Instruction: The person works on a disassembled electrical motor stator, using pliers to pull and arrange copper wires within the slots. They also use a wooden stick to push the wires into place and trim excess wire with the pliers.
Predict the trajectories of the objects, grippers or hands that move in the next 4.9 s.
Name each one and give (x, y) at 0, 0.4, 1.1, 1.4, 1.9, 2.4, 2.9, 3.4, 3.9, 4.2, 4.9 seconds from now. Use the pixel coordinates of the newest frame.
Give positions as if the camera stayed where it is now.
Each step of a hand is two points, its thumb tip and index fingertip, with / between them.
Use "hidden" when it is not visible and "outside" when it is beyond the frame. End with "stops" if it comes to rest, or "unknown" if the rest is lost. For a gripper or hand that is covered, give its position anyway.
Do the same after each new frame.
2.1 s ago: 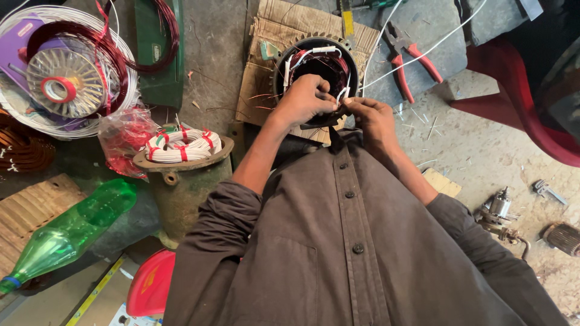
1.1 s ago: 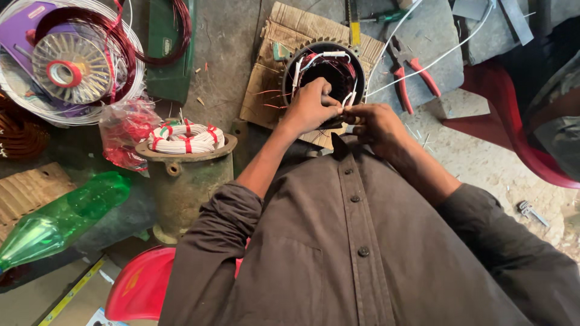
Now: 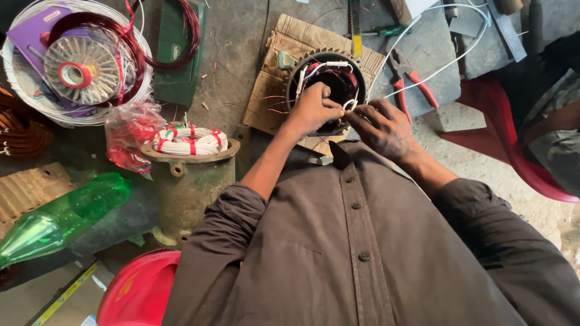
red-handled pliers: (407, 81) (407, 81) (407, 81) (407, 81) (407, 81) (406, 78) (420, 124) (447, 123) (388, 150) (386, 143) (380, 150)
left hand: (344, 109)/(330, 95) (345, 110)/(330, 98) (346, 109)/(332, 96) (347, 109)/(332, 97) (347, 111)/(334, 98) (346, 113)/(335, 101) (342, 115)/(330, 104) (341, 118)/(331, 106) (336, 118)/(327, 106) stops
right hand: (355, 125)/(348, 113) (361, 119)/(364, 111) (354, 122)/(352, 110) (361, 118)/(362, 110) (357, 115)/(358, 112) (392, 87)/(401, 80) (417, 133)/(436, 149) (434, 165)/(429, 157) (393, 173)/(388, 152) (391, 166)/(387, 145) (390, 163)/(380, 158)

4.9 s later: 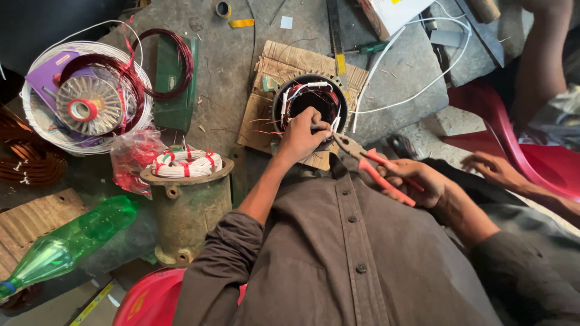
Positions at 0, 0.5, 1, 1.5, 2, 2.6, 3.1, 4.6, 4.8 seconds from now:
red-handled pliers: (369, 162) (377, 154) (373, 147) (371, 148) (376, 161) (403, 170) (365, 157) (344, 145) (345, 146)
left hand: (328, 132)/(314, 124) (327, 127)/(317, 117) (327, 126)/(317, 116) (327, 127)/(317, 116) (329, 132)/(328, 124) (330, 140)/(328, 136) (324, 128)/(322, 123) stops
right hand: (381, 174)/(373, 170) (397, 176)/(387, 158) (390, 164)/(383, 150) (391, 165)/(380, 150) (389, 184)/(387, 175) (388, 201)/(392, 180) (369, 187)/(369, 167) (345, 164)/(350, 152) (346, 162)/(349, 152)

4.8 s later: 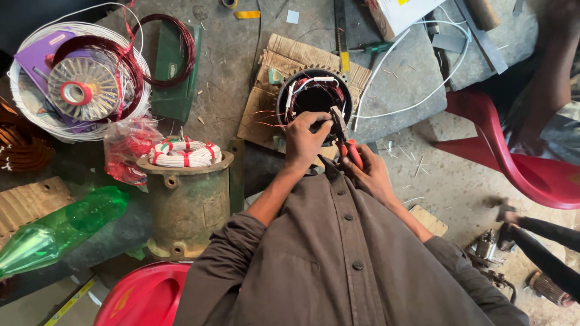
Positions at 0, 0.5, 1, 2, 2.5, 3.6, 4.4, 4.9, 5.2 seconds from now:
red-handled pliers: (346, 143) (346, 143) (346, 144) (354, 143) (366, 149) (366, 149) (375, 149) (374, 150) (390, 139)
right hand: (345, 160)/(349, 150) (345, 159)/(350, 150) (345, 162)/(350, 149) (350, 165)/(358, 153) (361, 168)/(363, 156) (368, 174)/(369, 163) (377, 165)/(372, 159) (376, 167)/(373, 154) (407, 158)/(396, 143)

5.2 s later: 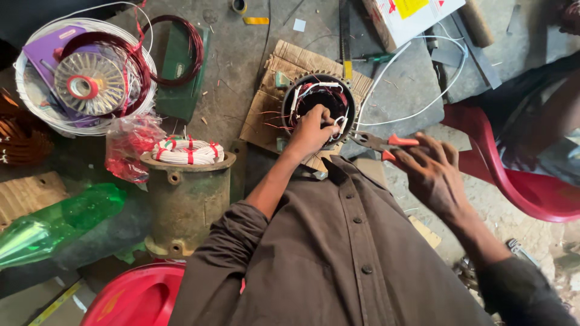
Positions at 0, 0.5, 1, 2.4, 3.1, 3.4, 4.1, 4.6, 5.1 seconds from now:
red-handled pliers: (390, 147) (385, 132) (379, 155) (379, 147) (378, 149) (379, 150) (377, 146) (404, 128) (378, 110)
left hand: (338, 126)/(327, 118) (340, 124)/(329, 116) (338, 126)/(324, 119) (336, 127)/(320, 124) (336, 129)/(321, 126) (335, 129)/(320, 125) (334, 129)/(320, 125) (335, 128)/(323, 120) (317, 130)/(317, 131)
right hand: (406, 166)/(395, 150) (409, 150)/(391, 136) (398, 168)/(383, 155) (395, 167)/(382, 154) (391, 166)/(382, 157) (390, 172)/(382, 156) (392, 167)/(383, 153) (396, 140)/(401, 133) (372, 100)/(387, 81)

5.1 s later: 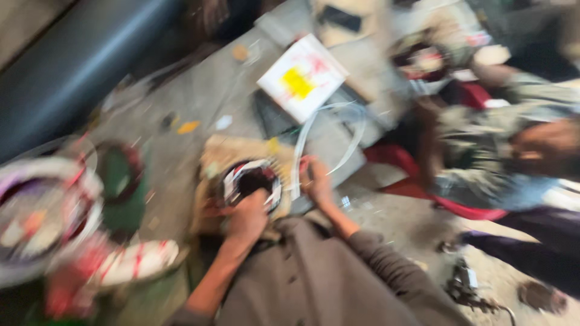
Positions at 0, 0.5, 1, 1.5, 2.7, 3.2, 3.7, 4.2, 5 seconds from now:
left hand: (260, 204)/(261, 204) (256, 194)/(255, 196) (261, 192)/(258, 194) (256, 202)/(255, 202) (257, 206)/(253, 200) (258, 202)/(255, 201) (259, 204)/(254, 202) (252, 204)/(250, 200) (252, 206)/(250, 203)
right hand: (295, 168)/(300, 152) (268, 206)/(261, 197) (269, 197)/(260, 187) (270, 203)/(267, 194) (276, 201)/(270, 191) (271, 199)/(268, 191) (266, 207)/(263, 201) (263, 207)/(258, 199) (266, 203)/(264, 199)

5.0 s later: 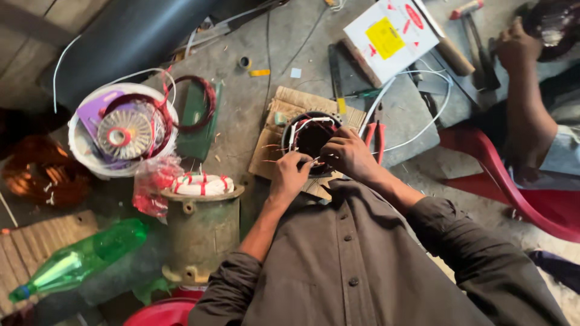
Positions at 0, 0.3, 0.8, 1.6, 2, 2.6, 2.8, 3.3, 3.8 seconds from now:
left hand: (310, 162)/(309, 158) (310, 159)/(309, 156) (312, 159)/(310, 157) (313, 163)/(311, 158) (318, 171)/(314, 164) (319, 176)/(311, 165) (332, 171)/(324, 159) (328, 170)/(323, 167) (307, 155)/(306, 150)
right hand: (325, 161)/(324, 157) (326, 162)/(318, 150) (326, 163)/(321, 156) (327, 165)/(318, 157) (334, 166)/(326, 160) (338, 176)/(327, 158) (341, 173)/(331, 155) (337, 168)/(333, 150) (360, 257)/(365, 254)

